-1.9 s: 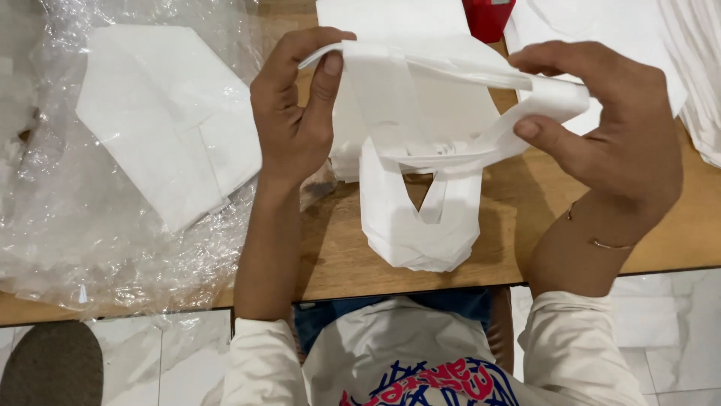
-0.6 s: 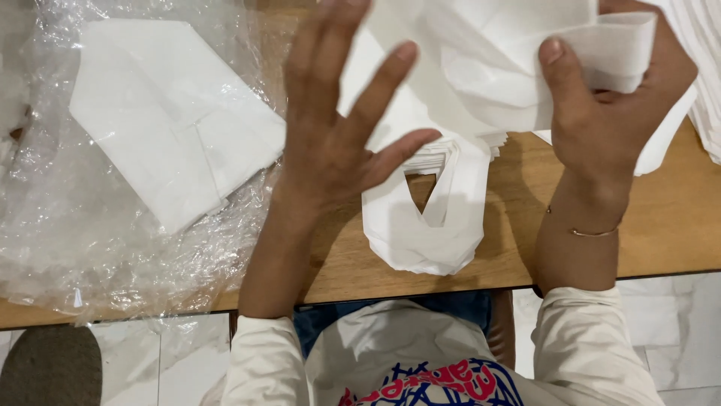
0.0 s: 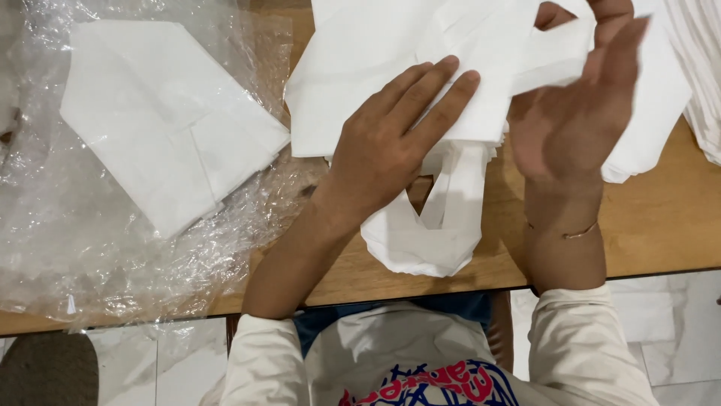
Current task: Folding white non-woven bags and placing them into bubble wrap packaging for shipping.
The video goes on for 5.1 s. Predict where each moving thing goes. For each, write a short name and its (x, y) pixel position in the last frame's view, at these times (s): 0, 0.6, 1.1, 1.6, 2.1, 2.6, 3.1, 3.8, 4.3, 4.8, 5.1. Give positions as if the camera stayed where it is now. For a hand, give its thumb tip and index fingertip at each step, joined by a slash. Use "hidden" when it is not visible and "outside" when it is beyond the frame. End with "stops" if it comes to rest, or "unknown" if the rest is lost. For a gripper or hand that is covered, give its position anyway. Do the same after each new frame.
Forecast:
white non-woven bag: (417, 73) (422, 80) (413, 116) (384, 108) (485, 92) (478, 73) (444, 95) (427, 107) (405, 102) (372, 154) (330, 191)
left hand: (421, 98)/(471, 80) (431, 158)/(466, 125) (443, 133)/(443, 91) (434, 97)/(440, 119) (401, 121)/(366, 74) (356, 97)/(314, 89) (387, 108)/(354, 102) (410, 93)/(385, 103) (375, 86)/(336, 86) unknown
right hand: (637, 25)/outside (535, 39)/outside (505, 139)/(492, 108) (459, 177)/(475, 116) (634, 74)/(623, 67) (604, 45)/(652, 4) (448, 97)/(504, 31) (435, 87)/(459, 96) (441, 81)/(470, 86) (371, 117)/(369, 95) (354, 172)/(348, 147)

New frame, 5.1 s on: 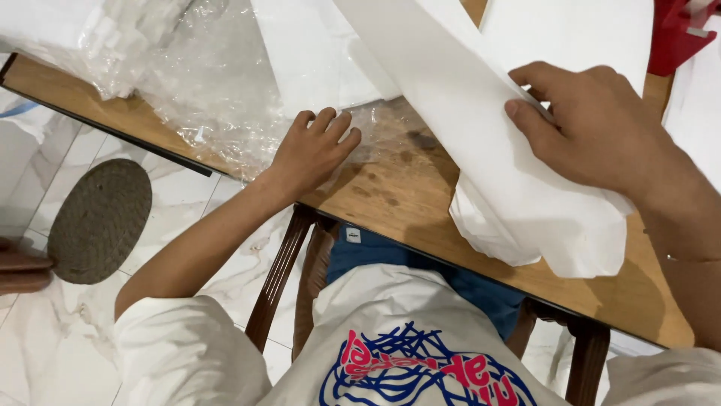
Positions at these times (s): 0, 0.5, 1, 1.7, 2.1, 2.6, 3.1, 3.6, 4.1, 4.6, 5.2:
white non-woven bag: (479, 118) (472, 182) (378, 100) (332, 54) (339, 44) (336, 42) (333, 37) (330, 37) (342, 44) (339, 44) (326, 44)
clear plastic packaging bag: (321, 62) (316, 72) (325, 62) (342, 49) stops
left hand: (328, 144)/(349, 133) (316, 19)/(314, 17) (362, 3)/(356, 13) (395, 185)/(397, 139) (371, 154)/(366, 126) (341, 122)/(357, 97) (341, 120)/(359, 88) (359, 125)/(338, 86) (362, 130)/(347, 92) (363, 131)/(326, 80) (360, 127)/(320, 87)
right hand: (517, 106)/(515, 88) (542, 198)/(529, 182) (385, 104)/(376, 99) (377, 104)/(381, 67) (380, 125)/(376, 85) (405, 138)/(394, 96) (398, 131)/(398, 89) (380, 117)/(386, 75) (389, 126)/(393, 89) (370, 128)/(393, 68) (377, 126)/(394, 67)

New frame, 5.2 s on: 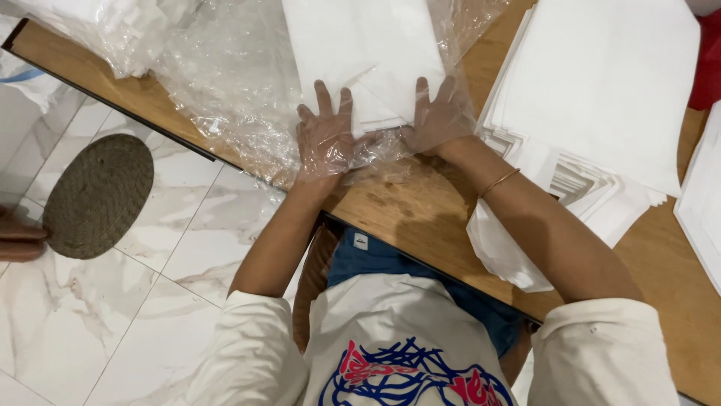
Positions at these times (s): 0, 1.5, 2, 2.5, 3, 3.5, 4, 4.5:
white non-woven bag: (363, 51) (408, 26) stops
white non-woven bag: (603, 81) (603, 81) (595, 92) (600, 83) (713, 83) (708, 109) (681, 119) (662, 131)
left hand: (383, 135)/(344, 89) (571, 172)/(592, 119) (523, 150)/(543, 124) (541, 111)/(559, 101) (688, 10)/outside (673, 24)/(684, 7) (680, 49)/(693, 8) (676, 85)/(663, 52)
right hand: (399, 134)/(422, 75) (668, 167)/(690, 144) (657, 180)/(669, 165) (694, 187)/(707, 171) outside outside outside outside

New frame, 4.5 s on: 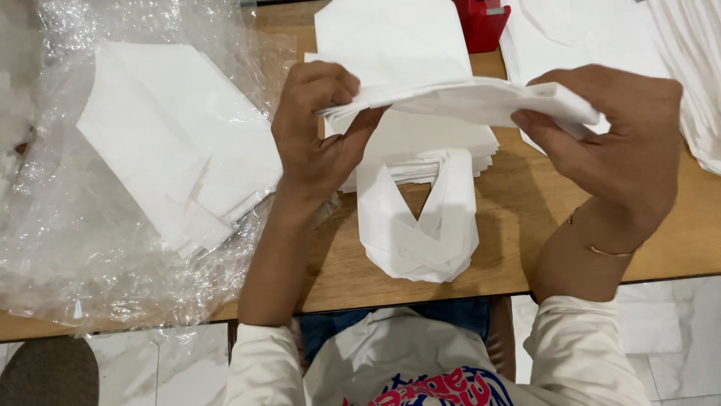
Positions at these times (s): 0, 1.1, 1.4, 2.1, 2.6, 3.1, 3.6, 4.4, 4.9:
white non-woven bag: (451, 99) (429, 89) (429, 82) (393, 110) (449, 114) (439, 103) (417, 124) (427, 127) (425, 124)
left hand: (384, 97)/(339, 90) (440, 139)/(477, 120) (460, 160)/(467, 97) (463, 128)/(429, 105) (411, 127)/(369, 94) (383, 98)/(346, 106) (408, 114)/(365, 116) (375, 100)/(319, 109) (374, 99)/(318, 106)
right hand: (516, 105)/(534, 92) outside (523, 57)/(530, 2) (457, 134)/(455, 108) (563, 98)/(575, 78) (544, 88)/(582, 45) (430, 108)/(467, 115) (502, 85)/(542, 98) (493, 90)/(533, 93)

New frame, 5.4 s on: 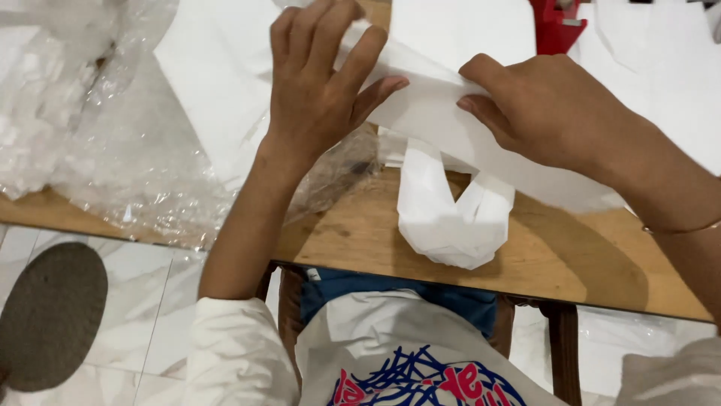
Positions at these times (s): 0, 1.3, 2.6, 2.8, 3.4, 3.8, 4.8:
white non-woven bag: (451, 118) (325, 190) (263, 132) (259, 118) (253, 103) (251, 96) (250, 105)
clear plastic packaging bag: (220, 96) (252, 123) (256, 107) stops
left hand: (408, 84)/(374, 46) (259, 116)/(264, 119) (328, 206)/(306, 171) (329, 198)/(302, 159) (313, 158)/(298, 138) (300, 150)/(281, 124) (307, 197)/(276, 159)
right hand: (469, 105)/(478, 82) (345, 185)/(318, 155) (326, 179)/(315, 154) (325, 200)/(315, 155) (322, 183)/(310, 140) (308, 166)/(305, 129) (308, 181)/(304, 144)

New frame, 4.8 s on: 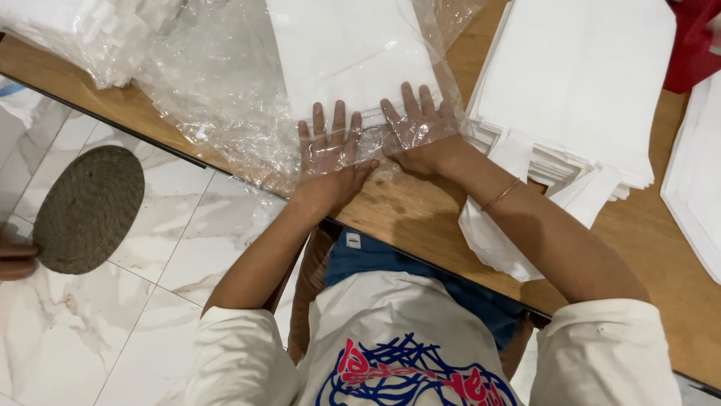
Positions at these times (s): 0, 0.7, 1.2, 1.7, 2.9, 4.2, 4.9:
white non-woven bag: (355, 51) (374, 24) stops
white non-woven bag: (575, 68) (575, 68) (575, 68) (583, 77) (650, 103) (629, 95) (619, 101)
left hand: (380, 162)/(360, 115) (564, 173)/(582, 125) (531, 146)/(542, 114) (524, 115)/(535, 108) (670, 91)/(701, 24) (637, 133)/outside (696, 129)/outside
right hand: (382, 147)/(385, 108) (648, 134)/(652, 112) (655, 158)/(652, 141) (671, 167)/(648, 152) outside outside outside

